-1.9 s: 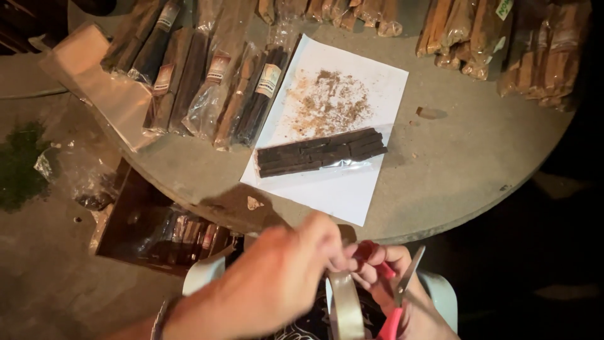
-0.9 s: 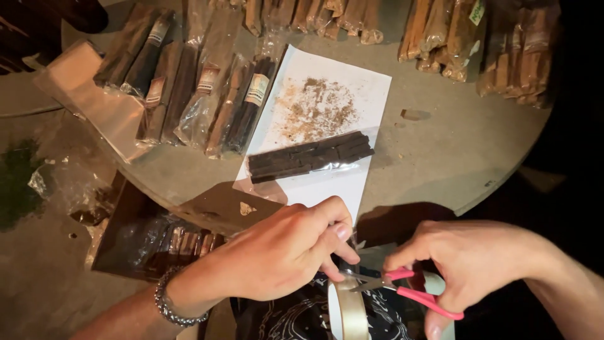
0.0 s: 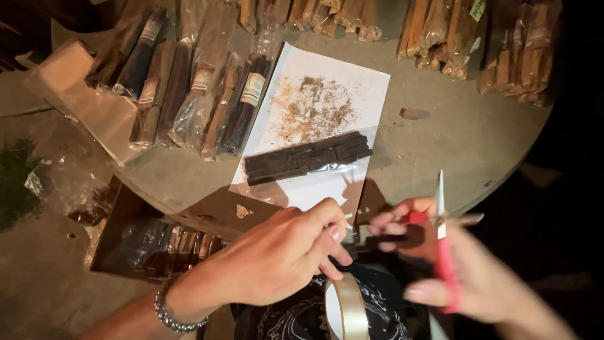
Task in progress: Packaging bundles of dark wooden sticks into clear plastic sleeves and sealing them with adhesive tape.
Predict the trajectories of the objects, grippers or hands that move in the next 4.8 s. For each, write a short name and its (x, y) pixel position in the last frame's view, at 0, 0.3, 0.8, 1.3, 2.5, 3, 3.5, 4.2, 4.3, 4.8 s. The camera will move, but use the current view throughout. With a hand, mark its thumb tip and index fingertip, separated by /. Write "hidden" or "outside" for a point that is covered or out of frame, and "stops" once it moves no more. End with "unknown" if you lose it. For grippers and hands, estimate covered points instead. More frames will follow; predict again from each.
red-handled scissors: (442, 236) (388, 260) (384, 237) (369, 235) (390, 244) (387, 263) (381, 288) (382, 284) stops
roll of clear adhesive tape: (346, 310) (346, 320) (342, 293) (325, 290) (334, 313) (322, 316) (321, 319) (320, 310) (320, 311) (320, 299)
left hand: (340, 232)/(333, 248) (338, 251)/(330, 258) (142, 212)/(157, 198) (120, 195)/(138, 194) (332, 330)/(337, 311) (319, 304)/(314, 301) (314, 312)/(295, 310) (299, 293)/(304, 310) (301, 285)/(303, 307) (317, 306)/(299, 315)
right hand: (407, 294)/(389, 215) (347, 307)/(345, 247) (353, 281)/(349, 239) (337, 277)/(333, 240) (345, 282)/(346, 239) (346, 311)/(345, 254) (339, 337)/(343, 269) (341, 335)/(346, 269) (336, 334)/(342, 269) (342, 334)/(347, 269)

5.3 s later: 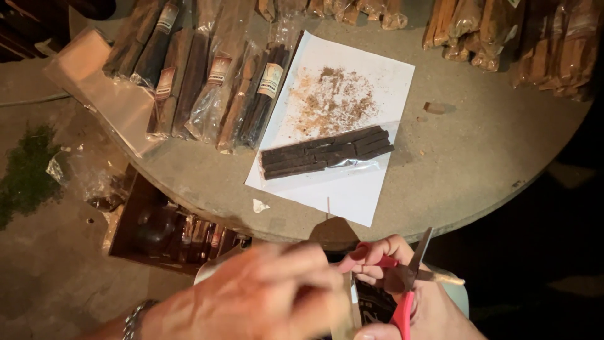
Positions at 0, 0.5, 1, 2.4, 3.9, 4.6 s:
red-handled scissors: (409, 282) (413, 286) (395, 280) (396, 288) (437, 261) (437, 263)
roll of clear adhesive tape: (346, 307) (344, 301) (352, 286) (357, 313) (377, 314) (378, 316)
left hand: (333, 298)/(325, 301) (347, 320)/(349, 275) (386, 333)/(357, 292) (365, 231)/(351, 248) (308, 251)/(296, 237) (327, 300)/(305, 238)
right hand: (374, 311)/(367, 266) (373, 332)/(375, 275) (361, 321)/(347, 269) outside/(429, 296) (391, 294)/(385, 270) (391, 295)/(381, 271)

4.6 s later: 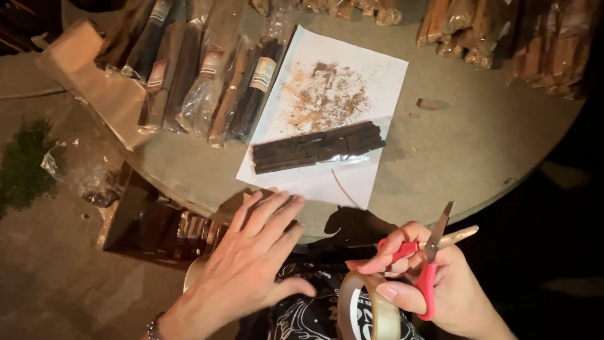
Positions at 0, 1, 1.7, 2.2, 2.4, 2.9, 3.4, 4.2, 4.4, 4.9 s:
red-handled scissors: (428, 255) (426, 254) (450, 268) (576, 249) (519, 276) (470, 275) (416, 275) (493, 101) (486, 93) (486, 93)
roll of clear adhesive tape: (368, 308) (359, 327) (368, 296) (477, 118) (481, 107) stops
left hand: (318, 292)/(297, 231) (358, 306)/(348, 307) (363, 316)/(356, 330) (466, 148)/(469, 150) (547, 267)/(533, 219) (409, 294)/(405, 298) (407, 288)/(409, 253) (338, 285)/(339, 275) (329, 280)/(332, 248) (273, 247)/(267, 232)
right hand: (381, 287)/(372, 264) (384, 303)/(373, 266) (411, 306)/(397, 265) (513, 276)/(533, 205) (468, 293)/(480, 229) (410, 307)/(420, 303) (410, 290)/(409, 266) (545, 115)/(525, 111) (499, 140)/(509, 110) (373, 205)/(386, 201)

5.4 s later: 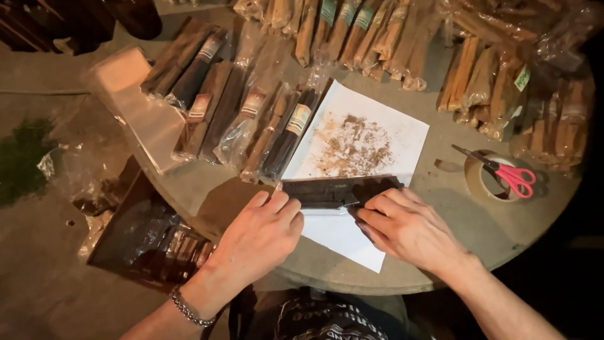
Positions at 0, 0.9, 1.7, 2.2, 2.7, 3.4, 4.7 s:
dark wooden sticks in unlabelled clear sleeve: (340, 193) (332, 185) (341, 186) (348, 183) (343, 185) stops
left hand: (288, 223)/(285, 227) (293, 194)/(288, 202) (297, 193)/(292, 201) (299, 190)/(291, 200) (298, 191)/(289, 202) (238, 199)/(231, 195) (272, 248)/(282, 258)
right hand: (363, 226)/(360, 213) (366, 198)/(369, 202) (363, 195)/(368, 192) (335, 241)/(324, 215) (341, 231)/(330, 204) (359, 200)/(331, 200) (349, 210)/(330, 200)

